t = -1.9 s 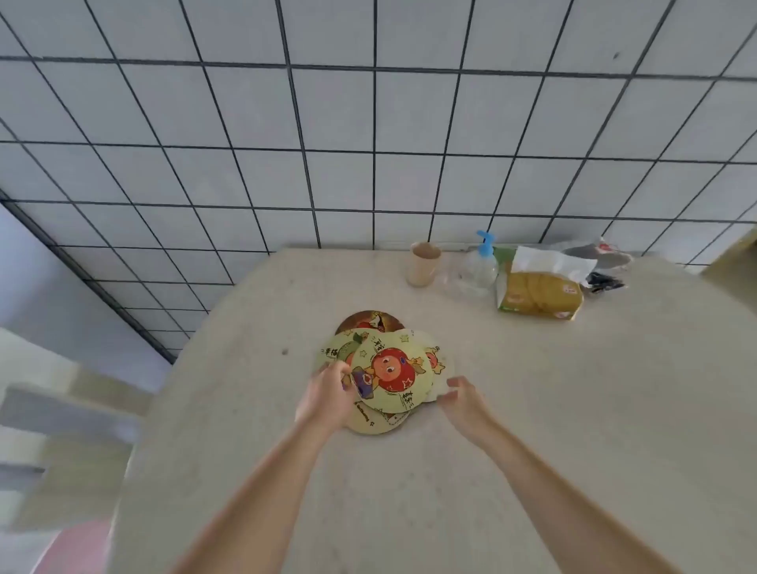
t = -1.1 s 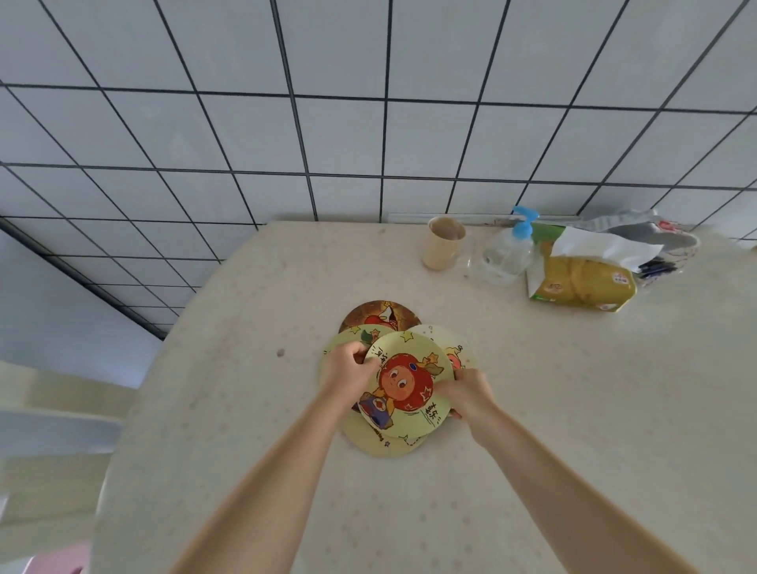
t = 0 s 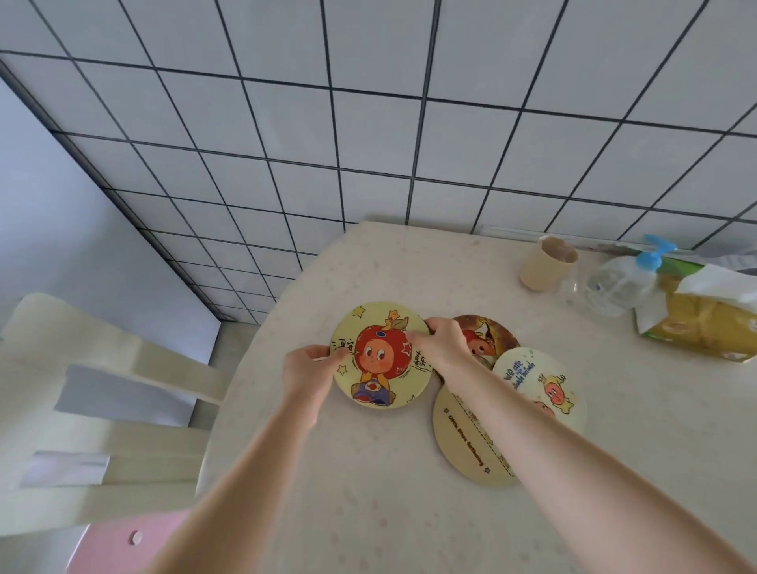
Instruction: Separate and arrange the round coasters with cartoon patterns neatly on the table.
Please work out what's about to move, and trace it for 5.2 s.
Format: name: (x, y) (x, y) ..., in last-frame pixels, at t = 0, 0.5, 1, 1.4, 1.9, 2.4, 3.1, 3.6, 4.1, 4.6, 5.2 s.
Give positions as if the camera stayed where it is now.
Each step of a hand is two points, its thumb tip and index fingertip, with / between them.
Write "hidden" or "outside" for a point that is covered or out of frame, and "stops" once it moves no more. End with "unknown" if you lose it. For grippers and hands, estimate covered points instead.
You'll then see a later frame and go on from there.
green coaster with red apple character: (382, 355) (361, 355) (352, 411) (329, 541) (331, 554) stops
pale 'Twinkle Twinkle' coaster: (538, 391) (538, 391) (538, 391) (538, 391) (538, 391) (538, 391) (521, 393) (533, 401) (485, 420) (496, 442) outside
left hand: (348, 349)/(344, 355) (326, 356)/(317, 373) (308, 396)/(311, 400) (287, 504)/(292, 489) (286, 522)/(296, 482) (437, 440)/(434, 413) (493, 399)/(476, 373) (520, 389)/(523, 382) (457, 433)/(465, 440) (461, 459)/(456, 459) outside
right hand: (410, 332)/(406, 338) (384, 332)/(383, 337) (390, 394)/(382, 397) (385, 557)/(364, 545) outside/(382, 572) (566, 503)/(553, 481) (583, 393)/(583, 375) (574, 385)/(580, 389) (523, 389)/(525, 395) (544, 423)/(551, 415) outside

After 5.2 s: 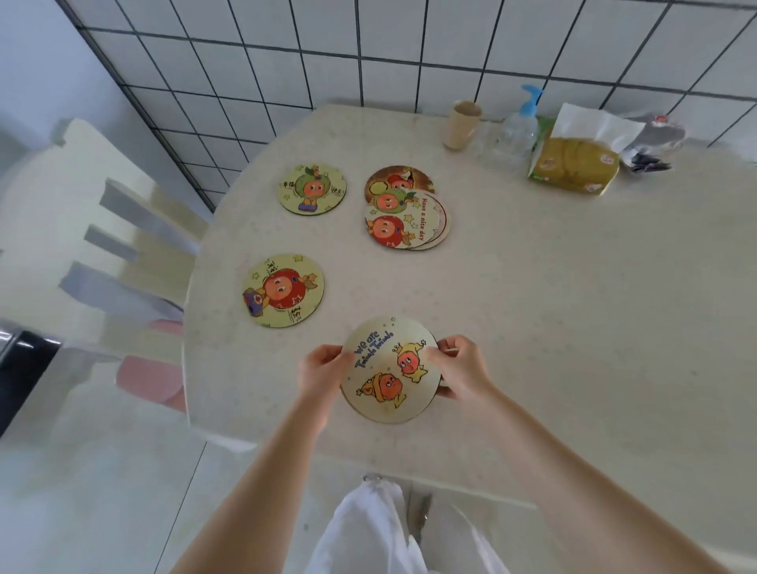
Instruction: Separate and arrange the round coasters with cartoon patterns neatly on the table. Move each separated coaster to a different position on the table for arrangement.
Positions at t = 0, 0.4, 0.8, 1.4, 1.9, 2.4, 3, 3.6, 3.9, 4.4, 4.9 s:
pale 'Twinkle Twinkle' coaster: (390, 369) (387, 395) (393, 387) (498, 407) (550, 438) (521, 427) stops
'Have a nice day' coaster: (401, 219) (401, 219) (401, 219) (401, 219) (401, 219) (401, 219) (401, 219) (403, 223) (404, 222) (402, 217) (425, 223)
pink coaster with toast character: (440, 225) (440, 225) (440, 225) (440, 225) (440, 225) (440, 225) (440, 225) (440, 225) (439, 235) (438, 231) (469, 242)
left hand: (353, 358)/(354, 355) (347, 399)/(347, 399) (355, 407)/(353, 415) (454, 406)/(455, 389) (515, 414)/(514, 398) (485, 427)/(478, 395) (418, 278)/(407, 260) (377, 219)/(356, 215) (382, 218)/(384, 219) (383, 219)/(381, 216) (407, 234)/(394, 234)
right hand: (427, 348)/(433, 349) (421, 364)/(421, 360) (425, 351)/(419, 350) (552, 391)/(547, 385) (614, 442)/(606, 434) (598, 426)/(588, 426) (514, 257)/(507, 253) (441, 209)/(440, 206) (436, 208)/(434, 209) (435, 204)/(434, 204) (461, 206)/(464, 204)

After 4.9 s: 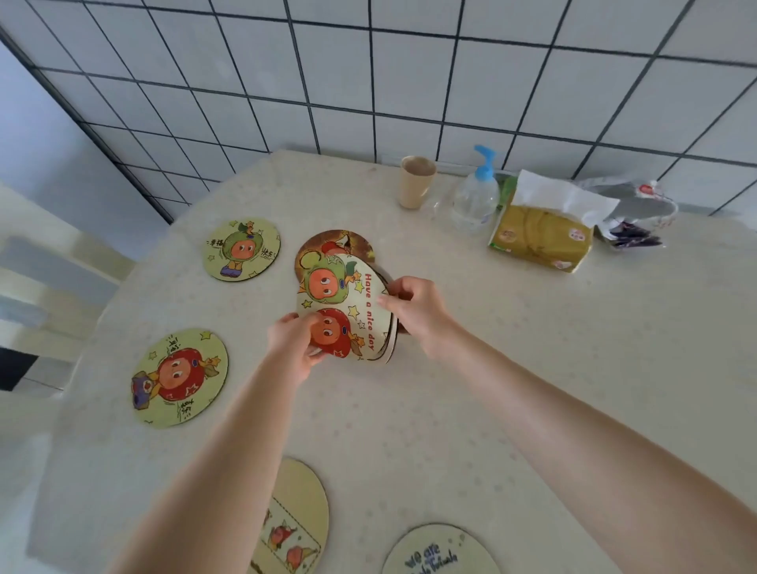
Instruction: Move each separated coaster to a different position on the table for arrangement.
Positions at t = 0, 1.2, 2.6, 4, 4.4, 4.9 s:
'Have a nice day' coaster: (345, 308) outside outside hidden hidden hidden
pink coaster with toast character: (389, 341) hidden outside stops
left hand: (323, 320)/(313, 315) outside outside (352, 353)/(340, 339) (305, 286)/(277, 275) (313, 247)/(302, 246)
right hand: (378, 298)/(380, 298) outside outside (457, 324)/(447, 314) (391, 267)/(397, 259) (348, 232)/(346, 238)

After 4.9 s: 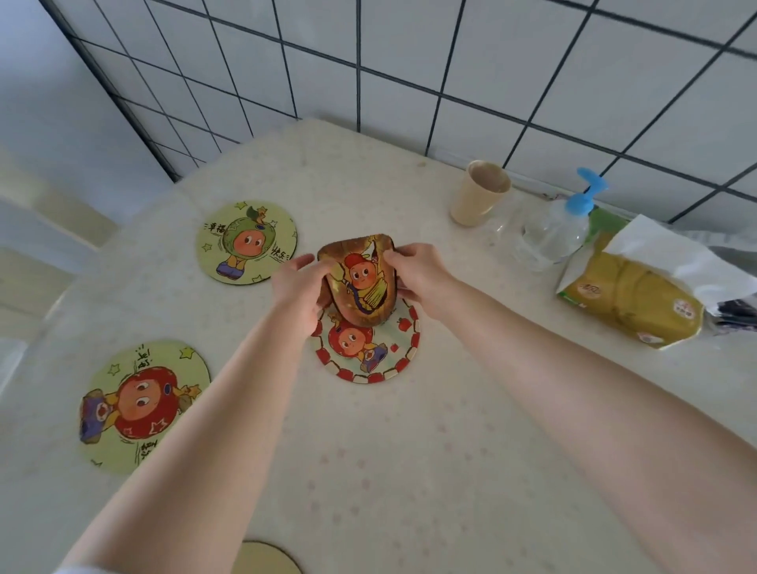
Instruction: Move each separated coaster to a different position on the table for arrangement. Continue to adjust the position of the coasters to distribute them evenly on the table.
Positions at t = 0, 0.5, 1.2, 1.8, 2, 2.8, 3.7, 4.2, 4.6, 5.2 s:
brown cartoon coaster: (360, 278) (362, 338) (382, 352) outside outside outside outside outside outside outside
coaster with red checkered border: (365, 342) (367, 287) hidden hidden hidden outside outside stops
left hand: (338, 262)/(323, 255) (313, 338)/(308, 324) (344, 347)/(325, 340) outside outside outside outside outside outside outside
right hand: (386, 250)/(382, 256) (404, 321)/(411, 311) (430, 330)/(434, 328) outside outside outside outside outside outside outside

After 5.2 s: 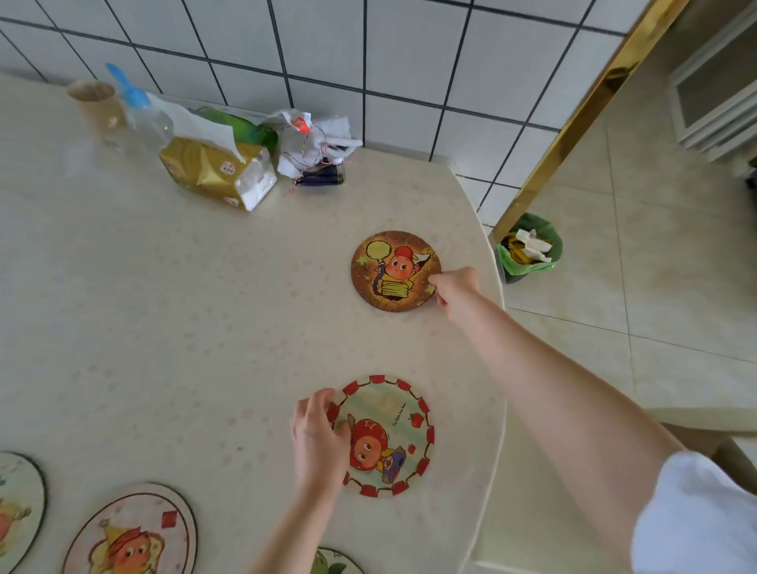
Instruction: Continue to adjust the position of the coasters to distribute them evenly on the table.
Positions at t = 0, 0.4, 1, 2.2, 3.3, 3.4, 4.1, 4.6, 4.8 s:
'Have a nice day' coaster: (335, 563) (335, 563) (335, 563) (335, 563) (335, 563) (335, 563) outside outside (335, 573)
pink coaster with toast character: (130, 542) (130, 542) (130, 542) (130, 542) (130, 542) (130, 542) (133, 559) stops
brown cartoon coaster: (396, 271) (404, 270) (416, 279) stops
left hand: (339, 424)/(333, 391) (338, 416)/(342, 402) (335, 421)/(336, 407) (357, 388)/(367, 368) outside/(166, 532) outside/(110, 534) outside outside outside
right hand: (430, 284)/(433, 283) (447, 272)/(446, 257) (457, 293)/(461, 285) (435, 405)/(433, 391) outside outside outside outside outside/(371, 553)

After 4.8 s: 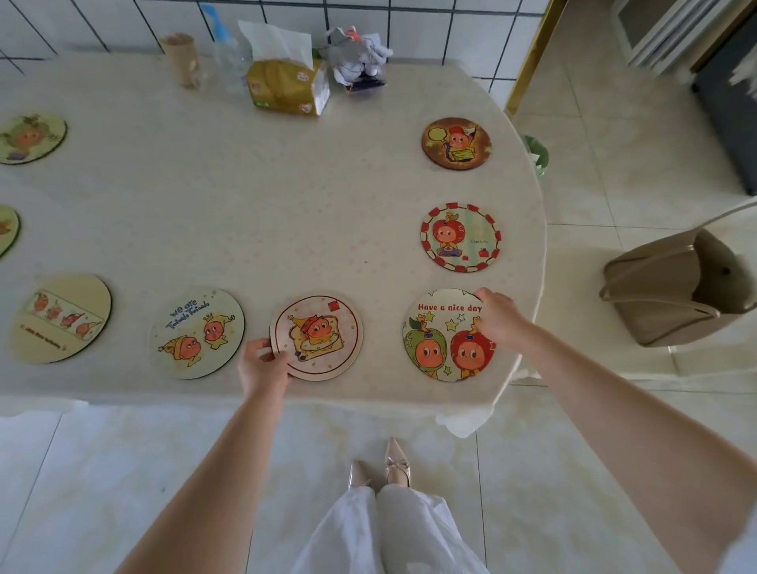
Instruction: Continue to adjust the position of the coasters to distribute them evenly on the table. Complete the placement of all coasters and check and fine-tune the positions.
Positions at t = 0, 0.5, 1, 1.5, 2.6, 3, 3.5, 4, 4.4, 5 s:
beige coaster with cartoon strip: (62, 318) (62, 318) (62, 318) (62, 318) (73, 321) (72, 326) (68, 330) (63, 333) stops
left hand: (288, 353)/(277, 342) (282, 340)/(272, 329) (283, 343)/(278, 332) (213, 357)/(216, 344) (17, 351)/(18, 340) (25, 366)/(17, 356) (22, 367)/(17, 359) (12, 370)/(11, 365) outside outside
right hand: (483, 322)/(476, 301) (425, 320)/(429, 302) (361, 345)/(356, 343) (301, 320)/(304, 307) (225, 321)/(233, 306) (208, 348)/(215, 333) (214, 352)/(233, 336) (144, 345)/(159, 330) (47, 307)/(67, 295) outside

